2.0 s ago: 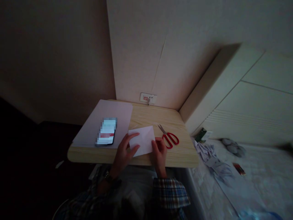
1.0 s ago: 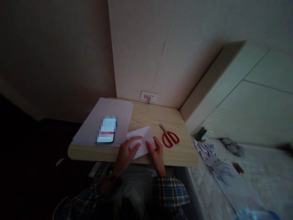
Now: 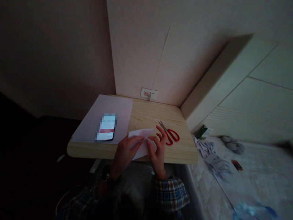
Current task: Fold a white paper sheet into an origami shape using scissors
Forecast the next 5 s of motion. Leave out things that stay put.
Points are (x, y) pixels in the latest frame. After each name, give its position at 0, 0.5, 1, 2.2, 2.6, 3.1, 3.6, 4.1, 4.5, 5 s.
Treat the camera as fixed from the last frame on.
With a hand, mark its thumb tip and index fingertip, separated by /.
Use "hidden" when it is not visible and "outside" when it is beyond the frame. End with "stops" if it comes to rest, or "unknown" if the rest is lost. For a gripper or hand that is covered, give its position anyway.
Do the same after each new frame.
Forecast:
folded white origami paper: (142, 142) (142, 150) (148, 137) (139, 130) (136, 130) (137, 132) (136, 136) (136, 134) (138, 134) (141, 136)
left hand: (140, 141)/(143, 140) (139, 143)/(142, 130) (141, 150)/(129, 121) (137, 140)/(126, 124) (134, 138)/(124, 123) (132, 144)/(132, 129) (132, 142)/(132, 127) (131, 144)/(133, 128) (135, 147)/(135, 127) (139, 146)/(134, 125)
right hand: (149, 141)/(146, 140) (147, 141)/(152, 132) (158, 137)/(156, 139) (141, 139)/(141, 146) (150, 138)/(153, 131) (146, 145)/(143, 136) (149, 145)/(144, 138) (146, 145)/(142, 142) (143, 146)/(143, 139) (147, 147)/(143, 141)

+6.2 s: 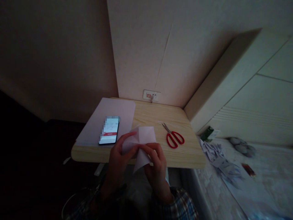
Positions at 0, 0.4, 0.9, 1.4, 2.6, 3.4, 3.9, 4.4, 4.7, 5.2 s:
folded white origami paper: (140, 144) (140, 143) (137, 141) (137, 141) (139, 142) (144, 140) (153, 136) (138, 131) (142, 138) (141, 138)
left hand: (138, 143)/(134, 134) (139, 144)/(134, 133) (139, 144)/(132, 132) (136, 142)/(130, 132) (140, 144)/(128, 130) (138, 146)/(133, 129) (147, 150)/(146, 136) (135, 140)/(135, 136) (138, 142)/(138, 139) (139, 143)/(138, 138)
right hand: (149, 164)/(139, 146) (150, 158)/(140, 143) (147, 158)/(138, 141) (152, 153)/(143, 143) (142, 147)/(143, 144) (150, 144)/(148, 142) (155, 145)/(151, 143) (139, 152)/(134, 141) (154, 142)/(157, 135) (153, 146)/(149, 144)

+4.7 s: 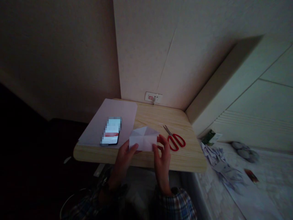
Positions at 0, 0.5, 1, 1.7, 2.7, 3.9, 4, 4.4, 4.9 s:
folded white origami paper: (144, 139) (143, 139) (140, 139) (138, 144) (137, 146) (139, 145) (138, 146) (139, 150) (149, 150)
left hand: (139, 143)/(139, 140) (140, 144)/(139, 140) (141, 146)/(140, 141) (142, 147)/(139, 140) (142, 147)/(138, 141) (140, 145)/(138, 140) (141, 146)/(139, 140) (142, 147)/(140, 141) (138, 152)/(144, 144)
right hand: (155, 144)/(159, 137) (154, 147)/(150, 146) (152, 150)/(149, 142) (150, 155)/(144, 145) (151, 152)/(142, 149) (142, 155)/(144, 144) (148, 153)/(145, 146) (150, 148)/(151, 151) (152, 152)/(150, 149)

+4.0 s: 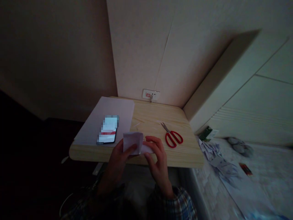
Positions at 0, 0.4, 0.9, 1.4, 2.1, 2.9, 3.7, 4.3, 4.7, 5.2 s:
folded white origami paper: (136, 144) (137, 148) (147, 148) (149, 150) (147, 154) (148, 152) (149, 155) (141, 154) (143, 156) (144, 155)
left hand: (139, 144)/(137, 138) (140, 145)/(138, 139) (136, 150)/(142, 142) (143, 154)/(145, 141) (138, 146)/(138, 148) (148, 165)/(145, 140) (139, 153)/(145, 144) (137, 157)/(145, 146) (144, 160)/(147, 148) (143, 159)/(147, 147)
right hand: (145, 151)/(142, 144) (148, 146)/(149, 149) (150, 149)/(148, 147) (153, 150)/(150, 148) (150, 152)/(146, 151) (153, 151)/(150, 151) (154, 153)/(151, 152) (152, 151)/(149, 153) stops

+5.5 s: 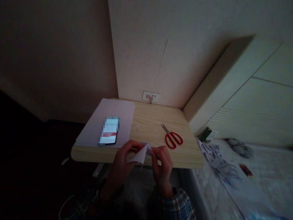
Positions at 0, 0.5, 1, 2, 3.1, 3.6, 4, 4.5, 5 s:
folded white origami paper: (141, 154) (146, 152) (143, 150) (142, 158) (146, 151) (144, 150) (142, 147) (143, 147) (146, 148)
left hand: (139, 159)/(143, 150) (145, 161)/(146, 142) (140, 149)/(143, 146) (142, 152)/(137, 154) (143, 147)/(140, 148) (142, 147)/(141, 147) (140, 144)/(140, 144) (142, 146)/(141, 146) (143, 148)/(144, 145)
right hand: (152, 151)/(148, 152) (154, 148)/(149, 148) (150, 150)/(146, 151) (153, 150)/(155, 142) (153, 150)/(151, 149) (155, 155)/(148, 151) (144, 160)/(143, 151) (146, 157)/(146, 156) (145, 157)/(145, 158)

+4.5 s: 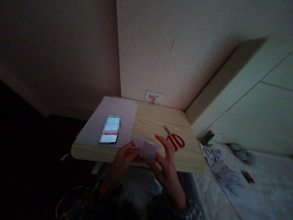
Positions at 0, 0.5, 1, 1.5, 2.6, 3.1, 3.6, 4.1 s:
left hand: (145, 148)/(144, 147) (145, 150)/(146, 147) (146, 155)/(146, 149) (148, 158)/(145, 151) (145, 149)/(142, 151) (142, 151)/(141, 145) (140, 149)/(143, 144) (139, 149)/(145, 144)
right hand: (148, 159)/(148, 158) (148, 160)/(147, 160) (155, 158)/(152, 160) (152, 153)/(157, 143) (149, 154)/(148, 158) (142, 153)/(139, 163) (148, 151)/(150, 147) (145, 152)/(142, 155)

